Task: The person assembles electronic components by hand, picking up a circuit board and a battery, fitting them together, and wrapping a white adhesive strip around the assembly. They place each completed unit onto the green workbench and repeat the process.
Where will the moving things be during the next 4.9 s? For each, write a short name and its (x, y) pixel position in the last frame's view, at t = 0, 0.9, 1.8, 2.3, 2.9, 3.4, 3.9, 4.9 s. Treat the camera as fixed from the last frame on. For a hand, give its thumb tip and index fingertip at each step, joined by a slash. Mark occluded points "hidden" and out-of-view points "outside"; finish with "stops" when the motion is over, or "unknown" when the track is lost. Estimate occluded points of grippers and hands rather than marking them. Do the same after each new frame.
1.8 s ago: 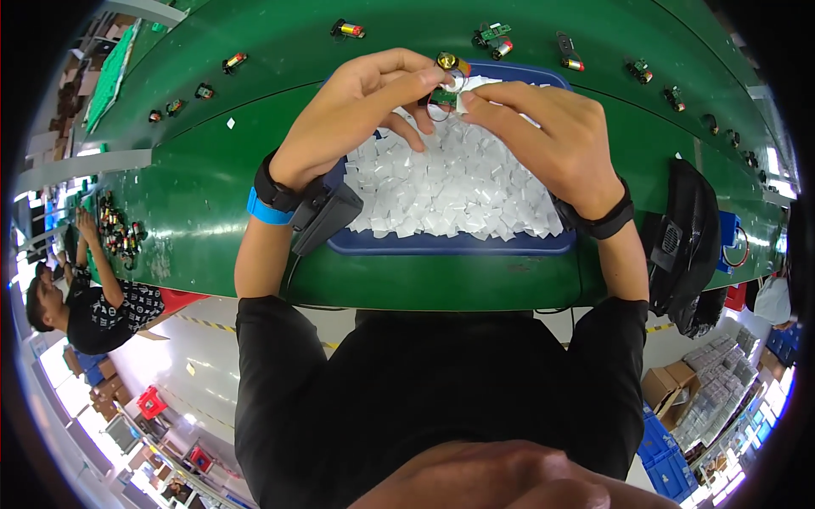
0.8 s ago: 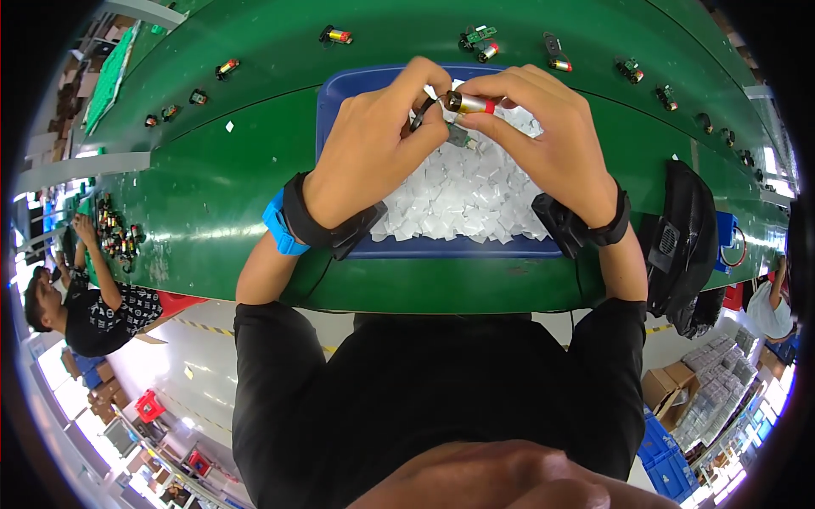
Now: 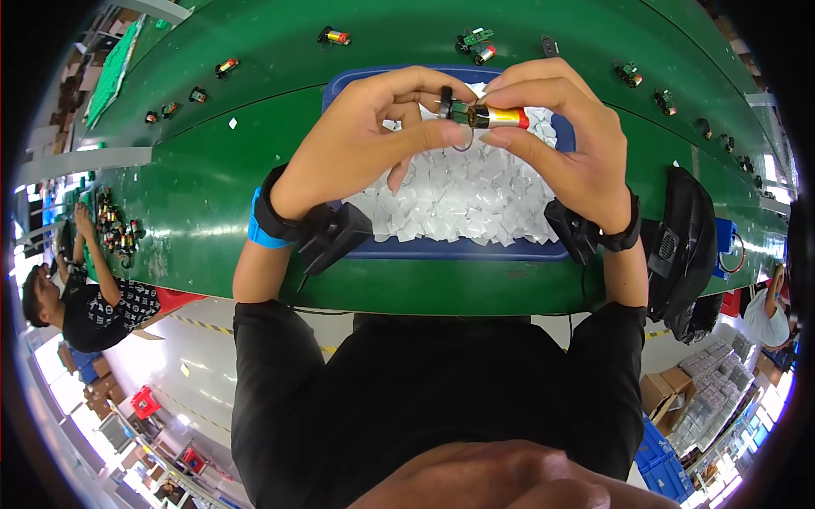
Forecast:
battery and circuit board assembly: (481, 116) (474, 108) (466, 85) (457, 92) (381, 28) hidden hidden (368, 35)
battery and circuit board assembly: (476, 46) (476, 46) (476, 46) (476, 46) (476, 46) (469, 44) (529, 78) (477, 83)
left hand: (461, 133)/(464, 99) (466, 137)/(477, 104) (464, 109)/(460, 66) (455, 107)/(453, 79) (404, 34)/(387, 19) (427, 45)/(422, 25) (440, 76)/(423, 50) (453, 94)/(453, 81)
right hand: (495, 135)/(495, 98) (498, 115)/(498, 106) (491, 106)/(478, 81) (481, 117)/(469, 102) (545, 75)/(538, 67) (540, 75)/(536, 65) (503, 88)/(505, 68) (483, 112)/(487, 103)

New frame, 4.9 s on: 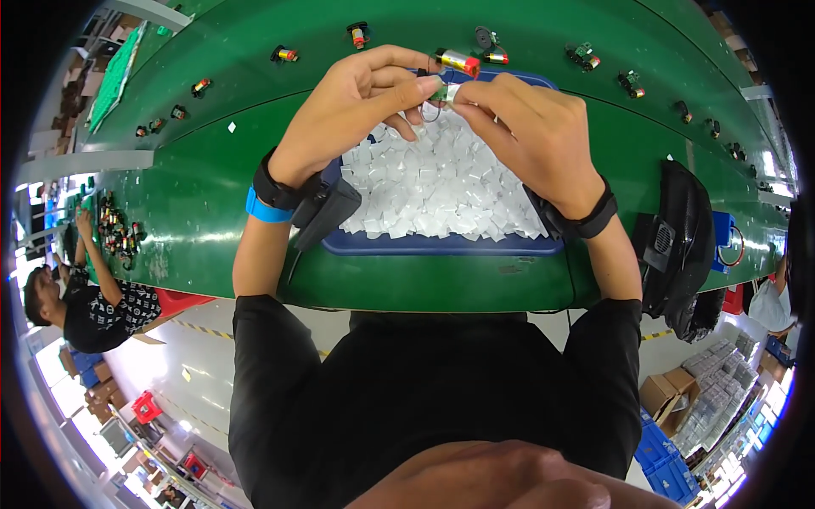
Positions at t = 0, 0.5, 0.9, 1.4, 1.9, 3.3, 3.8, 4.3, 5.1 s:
battery and circuit board assembly: (447, 74) (437, 70) (461, 104) (435, 120) (447, 100) (453, 98) (454, 81) (452, 93) (393, 25)
left hand: (437, 92)/(439, 81) (433, 87)/(425, 61) (446, 109)/(443, 93) (412, 80)/(444, 100) (447, 106)/(458, 96) (462, 123)/(460, 91) (453, 103)/(447, 65) (457, 118)/(446, 69) (397, 13)/(400, 34)
right hand: (468, 109)/(470, 99) (511, 78)/(514, 64) (470, 111)/(471, 82) (469, 129)/(464, 116) (482, 111)/(476, 96) (484, 105)/(479, 95) (476, 102)/(482, 80) (473, 104)/(468, 88) (502, 80)/(529, 91)

